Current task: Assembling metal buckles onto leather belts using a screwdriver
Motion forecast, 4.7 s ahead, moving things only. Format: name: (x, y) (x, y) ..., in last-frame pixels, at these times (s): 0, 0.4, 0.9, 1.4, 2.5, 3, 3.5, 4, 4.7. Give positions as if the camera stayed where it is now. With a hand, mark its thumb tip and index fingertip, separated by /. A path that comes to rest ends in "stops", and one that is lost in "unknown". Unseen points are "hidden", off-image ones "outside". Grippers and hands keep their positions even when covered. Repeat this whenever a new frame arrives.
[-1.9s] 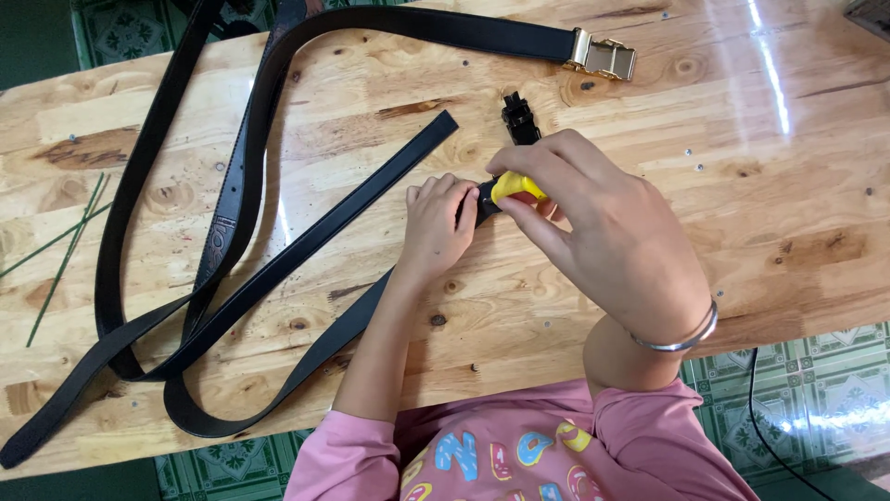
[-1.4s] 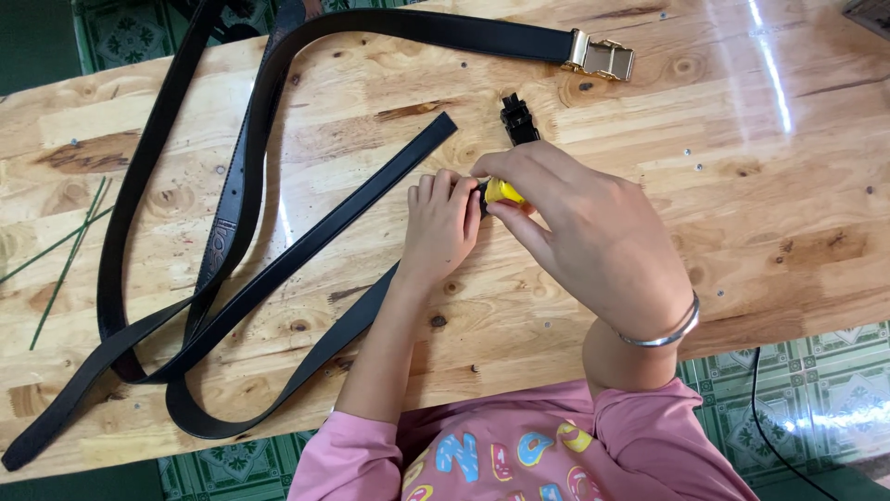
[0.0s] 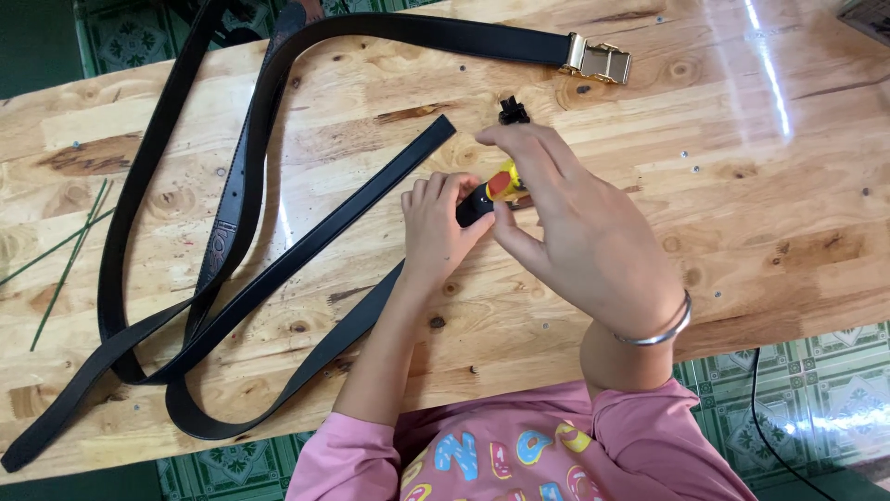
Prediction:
yellow and red screwdriver: (505, 182) (504, 158) (509, 174) (513, 162) (521, 165) (514, 152) (518, 176) (527, 195) (516, 192)
left hand: (491, 212)/(475, 185) (502, 211)/(478, 179) (498, 213)/(475, 194) (501, 212)/(471, 194) (646, 412)/(561, 398) (257, 346)/(239, 343) outside outside outside
right hand: (497, 204)/(484, 135) (496, 191)/(483, 112) (502, 199)/(489, 126) (480, 183)/(488, 131) (528, 184)/(500, 109) (512, 163)/(497, 92) (522, 186)/(498, 128) (526, 213)/(504, 152) (530, 212)/(512, 142)

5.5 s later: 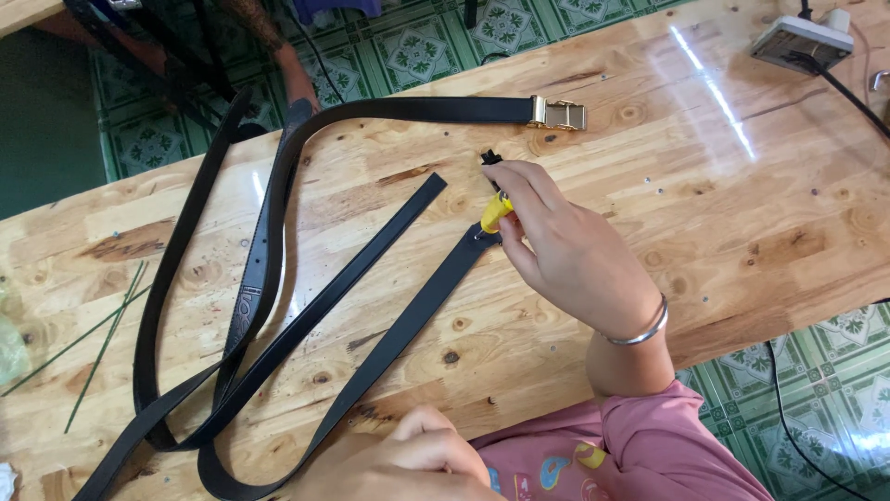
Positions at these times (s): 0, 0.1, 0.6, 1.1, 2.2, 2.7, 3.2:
left hand: outside outside outside outside (446, 479)/(487, 485) unknown
right hand: (507, 224)/(490, 171) (505, 223)/(484, 174) (500, 227)/(480, 176) (497, 225)/(474, 190) (490, 228)/(470, 197) stops

